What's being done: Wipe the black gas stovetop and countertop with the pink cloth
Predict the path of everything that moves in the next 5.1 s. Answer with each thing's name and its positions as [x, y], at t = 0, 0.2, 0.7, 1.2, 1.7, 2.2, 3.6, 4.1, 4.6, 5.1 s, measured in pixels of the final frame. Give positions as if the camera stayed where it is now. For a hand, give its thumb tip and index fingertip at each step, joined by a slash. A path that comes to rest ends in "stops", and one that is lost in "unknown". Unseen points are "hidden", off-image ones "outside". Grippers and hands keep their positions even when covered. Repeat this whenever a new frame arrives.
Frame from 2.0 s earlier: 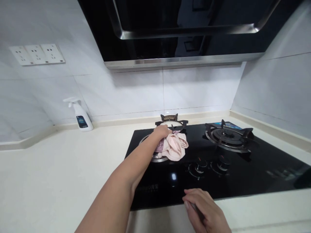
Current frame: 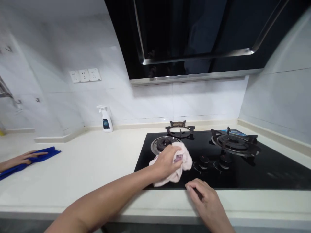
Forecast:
pink cloth: [175, 163] [192, 144] [195, 151] [184, 170] [180, 175] [194, 182] hidden hidden outside [274, 190]
left hand: [180, 161]/[182, 151] [198, 141]/[195, 131] [204, 152]/[199, 147] [194, 175]/[190, 167] [189, 171]/[187, 166] [218, 192]/[209, 179] [155, 189]/[156, 178] stops
right hand: [189, 187]/[187, 193] [190, 185]/[188, 193] [194, 184]/[191, 191] [215, 184]/[210, 183] [225, 178]/[222, 180] [245, 184]/[239, 184] unknown

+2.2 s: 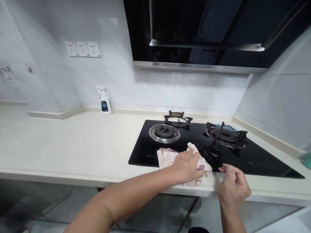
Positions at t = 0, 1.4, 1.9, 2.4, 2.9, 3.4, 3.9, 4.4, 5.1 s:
pink cloth: [185, 164] hidden hidden outside [249, 174] [232, 157] [227, 155] [221, 151] [229, 156]
left hand: [205, 172]/[198, 162] [150, 167]/[151, 158] stops

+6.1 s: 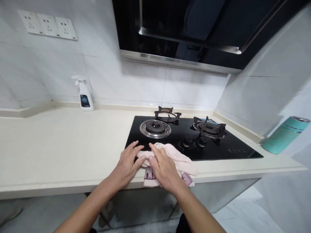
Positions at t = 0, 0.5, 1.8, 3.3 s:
pink cloth: [168, 166] [172, 169] [142, 148] [122, 139]
left hand: [143, 157]/[143, 147] [186, 177]/[183, 161] [138, 147]/[142, 135] [120, 130]/[125, 131]
right hand: [151, 157]/[149, 145] [196, 149]/[192, 150] [194, 155]/[191, 155] [194, 155]/[191, 155]

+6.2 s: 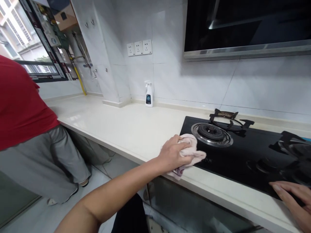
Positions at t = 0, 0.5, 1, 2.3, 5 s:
pink cloth: [187, 154] [193, 160] [158, 155] [250, 197] [164, 141]
left hand: [193, 160]/[194, 149] [201, 172]/[202, 158] [170, 162]/[167, 153] outside/[272, 207] [167, 144]/[166, 135]

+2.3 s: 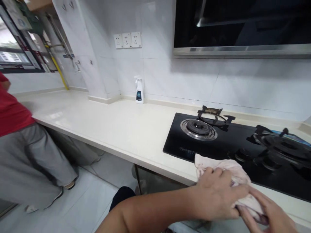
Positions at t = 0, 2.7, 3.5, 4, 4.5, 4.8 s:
pink cloth: [228, 183] [154, 137] [140, 134] [114, 140] [149, 160] [185, 174]
left hand: [245, 211]/[245, 189] [157, 141]/[157, 132] [143, 140]/[141, 131] [117, 143]/[117, 134] [151, 167]/[152, 155] [195, 195]/[191, 171]

